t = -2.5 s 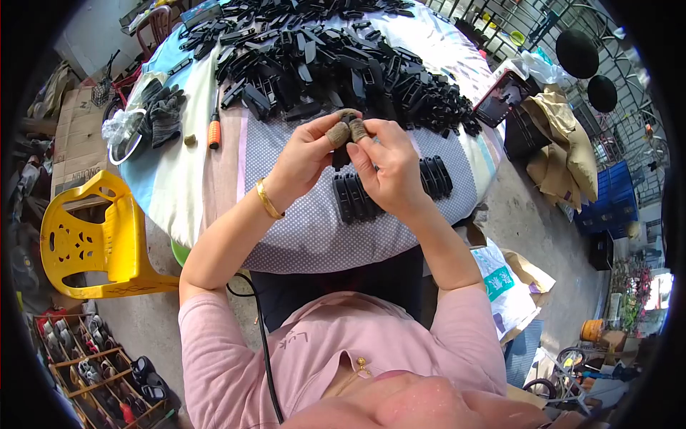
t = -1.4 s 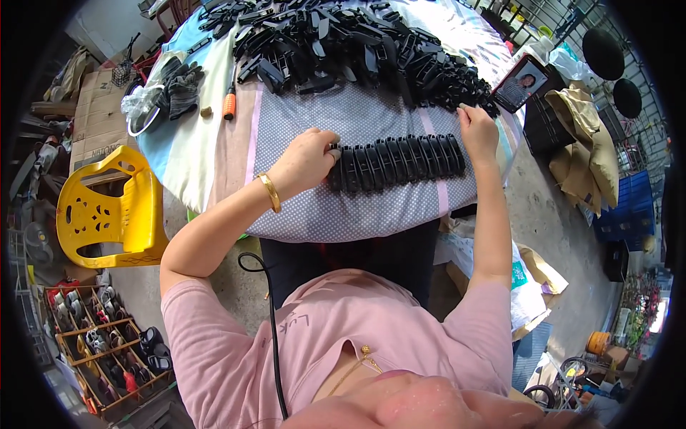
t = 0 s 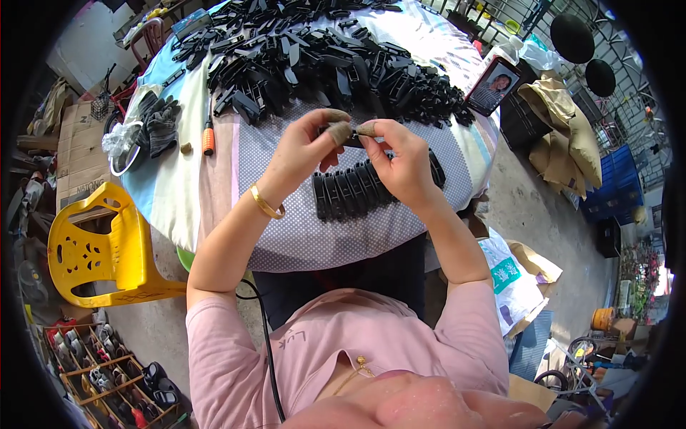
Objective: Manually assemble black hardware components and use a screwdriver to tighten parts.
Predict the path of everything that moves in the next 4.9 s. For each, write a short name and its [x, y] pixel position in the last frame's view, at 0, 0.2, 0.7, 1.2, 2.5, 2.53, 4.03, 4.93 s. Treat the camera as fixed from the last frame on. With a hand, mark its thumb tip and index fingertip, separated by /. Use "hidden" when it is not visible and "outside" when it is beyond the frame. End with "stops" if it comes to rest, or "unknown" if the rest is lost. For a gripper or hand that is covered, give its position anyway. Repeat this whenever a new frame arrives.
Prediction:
black plastic housing: [341, 137] [341, 126] [352, 144] [338, 145] [306, 201] stops
black plastic housing: hidden hidden hidden hidden hidden hidden [325, 140] [289, 201]
small black clip: hidden hidden hidden hidden [432, 137] [429, 139] [347, 119] hidden
left hand: [343, 129]/[347, 122] [331, 119]/[346, 115] [346, 136]/[358, 120] [335, 131]/[344, 123] [270, 110]/[274, 102] [275, 110]/[278, 101] [336, 133]/[348, 118] [291, 192]/[295, 176]
right hand: [364, 138]/[364, 130] [361, 137]/[361, 130] [368, 131]/[371, 124] [353, 156]/[359, 135] [434, 136]/[431, 129] [432, 138]/[429, 132] [355, 131]/[359, 125] [442, 120]/[445, 113]

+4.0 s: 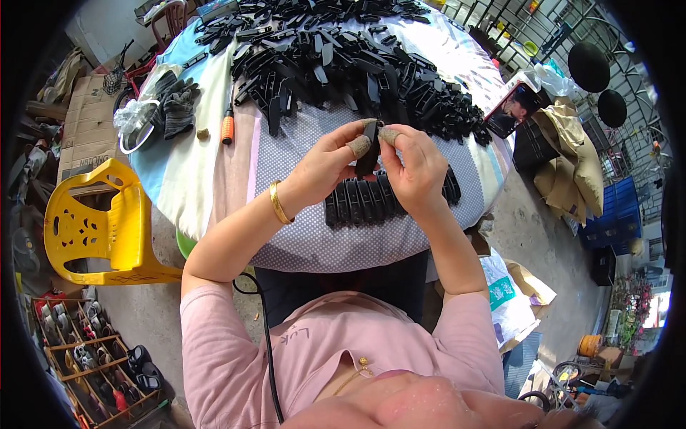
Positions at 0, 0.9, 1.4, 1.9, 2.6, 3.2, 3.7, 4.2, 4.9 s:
black plastic housing: [368, 148] [315, 202] [319, 208] stops
black plastic housing: hidden hidden hidden [327, 122] [364, 153] [361, 163] [287, 195] [300, 209] [309, 211]
small black clip: hidden hidden [459, 135] [422, 144] [376, 124] hidden hidden hidden hidden
small black clip: hidden hidden hidden hidden hidden hidden hidden [444, 133] [428, 149]
left hand: [365, 139]/[378, 126] [310, 192]/[314, 176] [296, 151]/[286, 128] [326, 118]/[330, 109] [355, 140]/[364, 118] [347, 141]/[357, 124] [284, 173]/[291, 161] [299, 188]/[299, 170] [287, 105]/[279, 95]
right hand: [386, 140]/[390, 135] [461, 138]/[465, 132] [457, 140]/[463, 135] [427, 150]/[424, 136] [385, 134]/[387, 127] [362, 161]/[365, 149] [441, 136]/[440, 124] [441, 133]/[442, 127] [431, 151]/[427, 141]

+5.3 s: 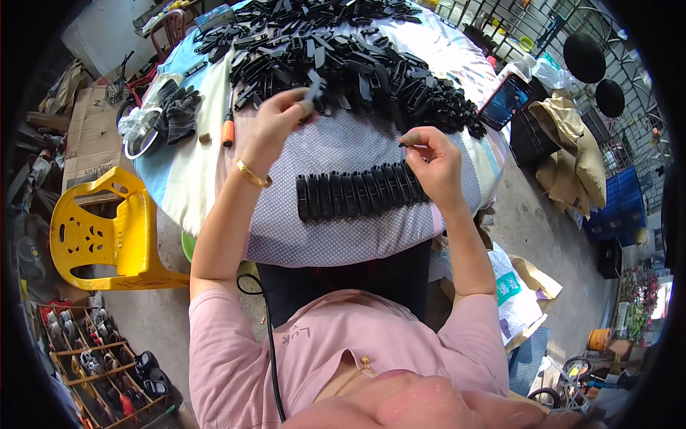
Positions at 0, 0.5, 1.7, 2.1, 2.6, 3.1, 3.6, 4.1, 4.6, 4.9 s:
black plastic housing: [314, 94] [338, 134] [338, 142] [329, 155] [301, 200] [281, 202] [286, 205] stops
black plastic housing: hidden hidden hidden hidden hidden hidden hidden [324, 126] [337, 146] [329, 152]
small black clip: [404, 145] [372, 127] hidden hidden hidden hidden hidden hidden hidden hidden
small black clip: hidden hidden hidden hidden hidden hidden hidden [411, 125] [364, 129] [348, 144]
left hand: [302, 107]/[298, 96] [352, 149]/[361, 128] [346, 133]/[360, 125] [325, 147]/[331, 131] [293, 186]/[294, 173] [284, 183]/[285, 172] [259, 119]/[271, 105] [323, 115]/[328, 104] [340, 134]/[355, 127] [345, 161]/[348, 135]
right hand: [408, 147]/[405, 139] [381, 133]/[383, 122] [361, 145]/[364, 137] [376, 148]/[375, 138] [420, 131]/[422, 123] [418, 128]/[421, 126] [421, 130]/[427, 125] [410, 126]/[412, 122] [370, 137]/[372, 127] [355, 147]/[357, 136]

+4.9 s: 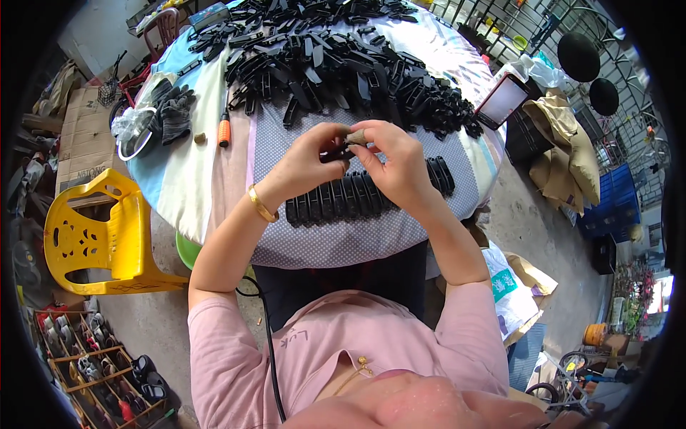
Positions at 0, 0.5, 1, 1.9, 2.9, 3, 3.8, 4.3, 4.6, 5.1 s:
black plastic housing: [337, 153] [338, 138] [343, 145] [266, 181] [277, 210] stops
black plastic housing: hidden hidden hidden [289, 115] hidden hidden [339, 128] [345, 139] [348, 140] [272, 156]
small black clip: [349, 145] [356, 124] hidden hidden hidden hidden hidden hidden hidden hidden
small black clip: hidden hidden hidden hidden [435, 132] [437, 139] [352, 118] hidden hidden hidden
left hand: [345, 162]/[348, 135] [334, 135]/[345, 114] [340, 146]/[354, 125] [270, 168]/[269, 155] [303, 115]/[290, 100] [298, 114]/[287, 100] [347, 133]/[353, 114] [347, 130]/[357, 118] [352, 135]/[362, 125] [277, 144]/[285, 139]
right hand: [357, 147]/[358, 137] [365, 131]/[368, 121] [362, 136]/[365, 129] [426, 132]/[430, 119] [439, 134]/[441, 123] [438, 143]/[438, 133] [361, 125]/[361, 118] [364, 133]/[368, 131] [361, 140]/[363, 130] [424, 127]/[422, 115]

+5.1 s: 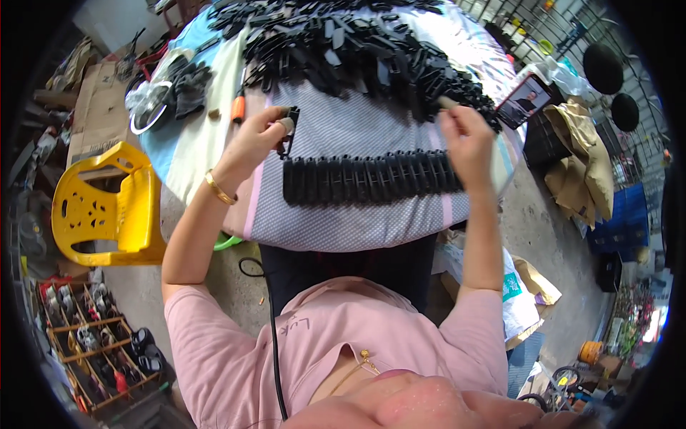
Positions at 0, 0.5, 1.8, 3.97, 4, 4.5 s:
black plastic housing: [287, 133] [276, 178] [274, 187] stops
black plastic housing: hidden hidden [360, 121] [262, 185] stops
small black clip: hidden [458, 131] [398, 138] hidden hidden hidden
left hand: [293, 122]/[302, 118] [274, 166]/[278, 153] [350, 109]/[370, 109] [279, 142]/[278, 125] [289, 131]/[290, 115] [325, 98]/[326, 83]
right hand: [445, 118]/[444, 105] [459, 133]/[461, 125] [401, 145]/[406, 138] [448, 121]/[452, 116] [448, 121]/[452, 115] [458, 123]/[457, 115]

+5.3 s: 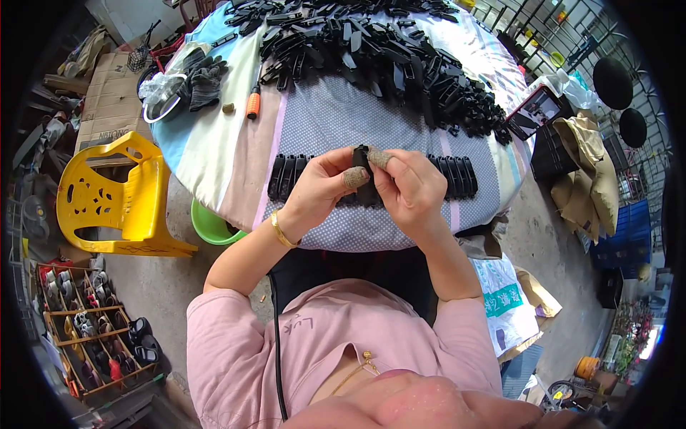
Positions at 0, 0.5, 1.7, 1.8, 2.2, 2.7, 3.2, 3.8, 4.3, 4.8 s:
black plastic housing: [363, 175] [354, 183] hidden hidden hidden [265, 174] stops
black plastic housing: hidden hidden hidden hidden [392, 97] [364, 167] [375, 183] [385, 197] [378, 185] [373, 192]
small black clip: hidden hidden hidden hidden [447, 158] [378, 161] [385, 154] [412, 142] [389, 165] hidden
left hand: [360, 174]/[372, 153] [357, 177]/[367, 158] [323, 124]/[334, 111] [366, 115]/[379, 105] [394, 102]/[400, 95] [357, 143]/[376, 145] [372, 179]/[384, 165] [396, 206]/[398, 185] [373, 190]/[388, 157] [371, 199]/[383, 159]
right hand: [377, 165]/[380, 156] [366, 188]/[367, 174] [460, 137]/[458, 127] [459, 137]/[457, 125] [448, 160]/[450, 150] [387, 164]/[391, 157] [390, 164]/[392, 155] [419, 153]/[416, 143] [393, 173]/[402, 170] [382, 188]/[388, 176]

